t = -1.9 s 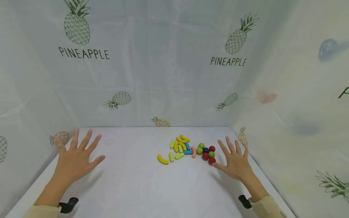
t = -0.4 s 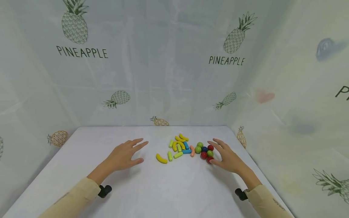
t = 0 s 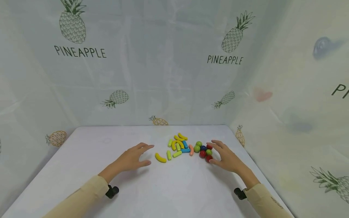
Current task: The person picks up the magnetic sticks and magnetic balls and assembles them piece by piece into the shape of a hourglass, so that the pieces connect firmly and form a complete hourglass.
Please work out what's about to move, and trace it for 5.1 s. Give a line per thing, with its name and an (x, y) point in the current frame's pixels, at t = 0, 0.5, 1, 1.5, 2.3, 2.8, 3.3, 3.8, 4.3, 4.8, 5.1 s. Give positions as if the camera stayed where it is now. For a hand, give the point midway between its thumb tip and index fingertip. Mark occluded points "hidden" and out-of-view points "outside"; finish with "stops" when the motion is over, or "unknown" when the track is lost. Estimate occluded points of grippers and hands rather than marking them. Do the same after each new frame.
yellow curved magnetic stick: (160, 159) (160, 159) (160, 159) (160, 159) (159, 157) (157, 157) (156, 159) (155, 159) (154, 159) (151, 159) (147, 160)
left hand: (152, 157) (157, 158) (159, 159) (161, 161) (163, 160) (161, 160) (159, 158) (157, 160) (155, 161) (152, 161) (148, 161)

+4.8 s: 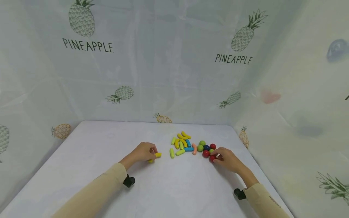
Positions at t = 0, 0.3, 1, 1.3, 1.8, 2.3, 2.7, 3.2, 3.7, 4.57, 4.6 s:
yellow curved magnetic stick: (155, 157) (151, 157) (150, 161) (151, 161) (151, 161) (150, 161) (150, 161) (150, 161) (151, 161) (152, 165) (152, 165)
red magnetic ball: (212, 159) (212, 159) (211, 158) (207, 156) (193, 157) (178, 159) (169, 159) (163, 157) (160, 157) stops
right hand: (215, 160) (214, 161) (213, 160) (208, 160) (193, 159) (178, 161) (169, 161) (162, 158) (159, 158) stops

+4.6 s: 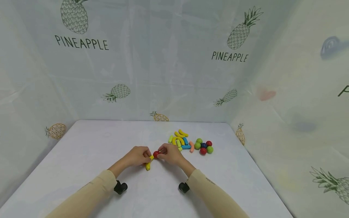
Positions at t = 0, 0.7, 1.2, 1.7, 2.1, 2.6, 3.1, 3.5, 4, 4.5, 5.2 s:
pink curved magnetic stick: (192, 147) (192, 147) (192, 147) (192, 147) (192, 147) (192, 147) (192, 146) (192, 148) (193, 152) (193, 155) (193, 155)
right hand: (157, 155) (157, 156) (162, 155) (173, 151) (183, 149) (189, 148) (190, 149) (190, 151) (191, 154) stops

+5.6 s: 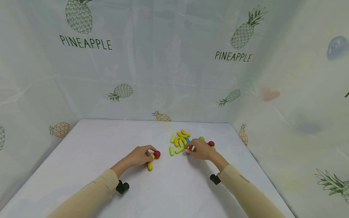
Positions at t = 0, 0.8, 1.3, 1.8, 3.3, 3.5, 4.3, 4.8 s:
yellow curved magnetic stick: (150, 163) (150, 164) (149, 164) (149, 165) (148, 169) stops
red magnetic ball: (156, 154) (156, 155) (156, 155) (154, 154) (148, 153) (147, 154) (146, 161) (147, 160)
pink curved magnetic stick: (189, 151) (166, 153) (164, 153) (163, 154) (157, 153) stops
right hand: (186, 153) (164, 154) (162, 155) (164, 157) (159, 154) (158, 154) (159, 155) (183, 152)

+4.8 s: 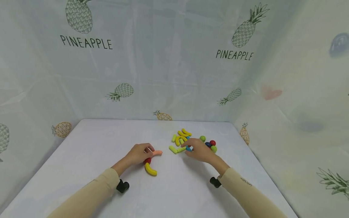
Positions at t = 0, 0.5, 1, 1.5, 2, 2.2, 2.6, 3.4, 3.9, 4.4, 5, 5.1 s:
yellow curved magnetic stick: (149, 170) (150, 170) (150, 170) (149, 170) (149, 170) (149, 170) (149, 170) (149, 170) (150, 171) (157, 172) (162, 172) (162, 172)
red magnetic ball: (148, 160) (148, 160) (147, 160) (147, 160) (148, 160) (147, 160) (147, 160) (147, 160) (147, 161) (149, 164) (152, 166) (152, 166)
red magnetic ball: (207, 150) (207, 149) (207, 151) (206, 152) (192, 152) (185, 152) (171, 154) (164, 154) (164, 153) (162, 152) stops
right hand: (184, 152) (207, 152) (207, 154) (205, 155) (191, 154) (184, 155) (170, 156) (163, 156) (163, 155) stops

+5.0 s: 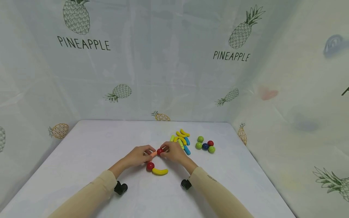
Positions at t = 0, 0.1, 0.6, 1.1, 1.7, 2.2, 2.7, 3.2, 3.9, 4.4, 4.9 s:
yellow curved magnetic stick: (176, 139) (176, 139) (176, 139) (176, 139) (176, 139) (174, 142) (173, 142) (173, 142) (173, 139) (168, 147) (167, 151)
right hand: (160, 153) (160, 154) (159, 154) (171, 147) (178, 143) (174, 145) (172, 145) (172, 144) (173, 141) (167, 150) (167, 154)

